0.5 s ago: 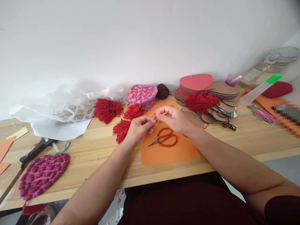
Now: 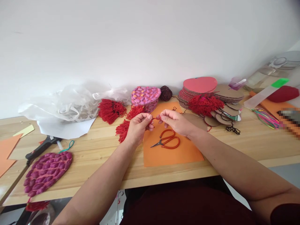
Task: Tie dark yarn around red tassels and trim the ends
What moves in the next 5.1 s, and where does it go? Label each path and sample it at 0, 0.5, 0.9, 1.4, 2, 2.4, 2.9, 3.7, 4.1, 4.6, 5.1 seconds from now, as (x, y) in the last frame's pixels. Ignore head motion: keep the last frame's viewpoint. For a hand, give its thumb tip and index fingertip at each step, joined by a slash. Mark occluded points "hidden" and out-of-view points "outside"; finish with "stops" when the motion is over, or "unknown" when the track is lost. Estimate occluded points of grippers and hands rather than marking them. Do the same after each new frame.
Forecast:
orange-handled scissors: (166, 141) (166, 141) (166, 141) (166, 141) (166, 141) (166, 141) (165, 141) (160, 129) (159, 129) (162, 124) (159, 130)
red yarn tassel: (154, 119) (153, 119) (151, 120) (153, 126) (154, 125) (154, 126) (148, 123) stops
left hand: (154, 116)/(151, 118) (153, 116)/(150, 117) (154, 116)/(151, 118) (157, 119)/(153, 120) (158, 120)/(154, 121) (156, 118)/(153, 120) (147, 113)/(144, 114) stops
right hand: (160, 117)/(161, 120) (161, 116)/(162, 119) (162, 112)/(164, 114) (156, 124)/(157, 119) (152, 127)/(157, 131) (154, 126)/(155, 131) (171, 140)/(168, 140) (154, 121)/(155, 137) (153, 120)/(155, 136) (157, 114)/(158, 130) (155, 118)/(155, 136)

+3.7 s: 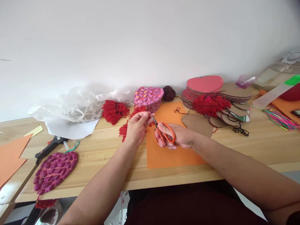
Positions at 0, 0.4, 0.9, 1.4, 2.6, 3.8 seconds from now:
orange-handled scissors: (163, 131) (163, 131) (165, 126) (163, 132) (166, 131) (168, 139)
left hand: (149, 113)/(147, 114) (151, 113)/(149, 115) (153, 114)/(150, 116) (151, 113)/(149, 116) (146, 111)/(144, 114) (133, 144)/(135, 150)
right hand: (157, 122)/(159, 138) (157, 121)/(158, 138) (160, 116)/(161, 131) (158, 119)/(158, 137) (168, 134)/(170, 135) (161, 122)/(163, 124)

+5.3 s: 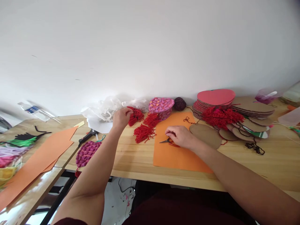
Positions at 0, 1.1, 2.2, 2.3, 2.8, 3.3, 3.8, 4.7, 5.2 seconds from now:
red yarn tassel: hidden (143, 131) (144, 131) (146, 130) (164, 126) (164, 133) (166, 129) (163, 126) (164, 123)
left hand: (131, 111)/(133, 112) (146, 133)/(147, 131) (146, 126)/(144, 127) (148, 125)/(146, 126) (165, 123)/(162, 124) (170, 127)/(167, 128) (170, 130)/(169, 123) (167, 127)/(167, 123) (166, 124)/(165, 126)
right hand: (168, 133)/(166, 136) (168, 134)/(167, 137) (168, 131)/(167, 133) (168, 129)/(167, 130) (169, 125)/(168, 124) (165, 126)/(168, 127) (169, 124)/(170, 125) (171, 122)/(175, 130) (175, 114)/(176, 123)

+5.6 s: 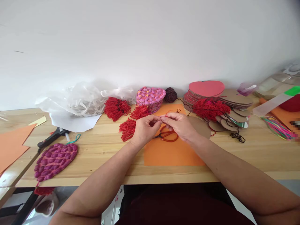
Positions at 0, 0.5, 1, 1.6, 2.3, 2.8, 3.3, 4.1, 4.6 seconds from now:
red yarn tassel: (160, 121) (161, 121) (163, 118) (165, 116) (162, 121) stops
left hand: (162, 122)/(162, 123) (160, 122)/(163, 127) (159, 122)/(159, 129) (153, 117)/(156, 111) (164, 122)/(165, 120) (165, 121)/(167, 124) (167, 121)/(166, 119) (164, 122)/(163, 124) (165, 123)/(162, 126)
right hand: (160, 118)/(161, 122) (164, 115)/(163, 119) (171, 108)/(171, 112) (169, 112)/(170, 117) (165, 115)/(166, 118) (168, 111)/(169, 115) (167, 111)/(168, 115) (166, 113)/(167, 117) (166, 113)/(167, 117)

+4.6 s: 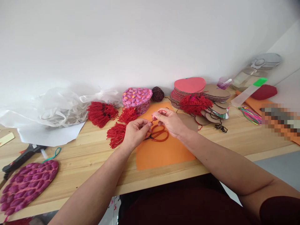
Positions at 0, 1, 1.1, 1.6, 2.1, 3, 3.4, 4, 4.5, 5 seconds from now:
red yarn tassel: (153, 121) (152, 120) (151, 118) (140, 117) (142, 115) (148, 121) stops
left hand: (153, 123)/(152, 127) (152, 123)/(150, 125) (150, 122)/(148, 124) (141, 116)/(139, 118) (143, 116)/(141, 119) (149, 118)/(147, 122) (152, 121)/(151, 123) (149, 121)/(148, 121) (150, 122)/(149, 123) (150, 119)/(148, 121)
right hand: (153, 114)/(155, 117) (154, 110)/(156, 115) (161, 103)/(163, 108) (168, 108)/(164, 106) (165, 111)/(163, 112) (150, 120)/(151, 121) (149, 120)/(151, 121) (150, 119)/(148, 116) (151, 122)/(150, 123) (149, 124)/(148, 121)

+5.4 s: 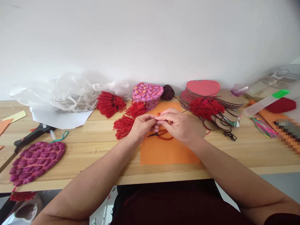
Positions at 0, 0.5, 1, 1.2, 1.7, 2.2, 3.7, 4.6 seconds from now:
red yarn tassel: (157, 116) (158, 117) (160, 120) (161, 120) (161, 119) (162, 120) (161, 120) (159, 119)
right hand: (161, 120)/(155, 120) (164, 117)/(161, 119) (164, 116)/(164, 118) (164, 115)/(164, 117) (163, 114)/(165, 116) (165, 115)/(165, 118) (166, 116)/(165, 119) (162, 118)/(161, 118)

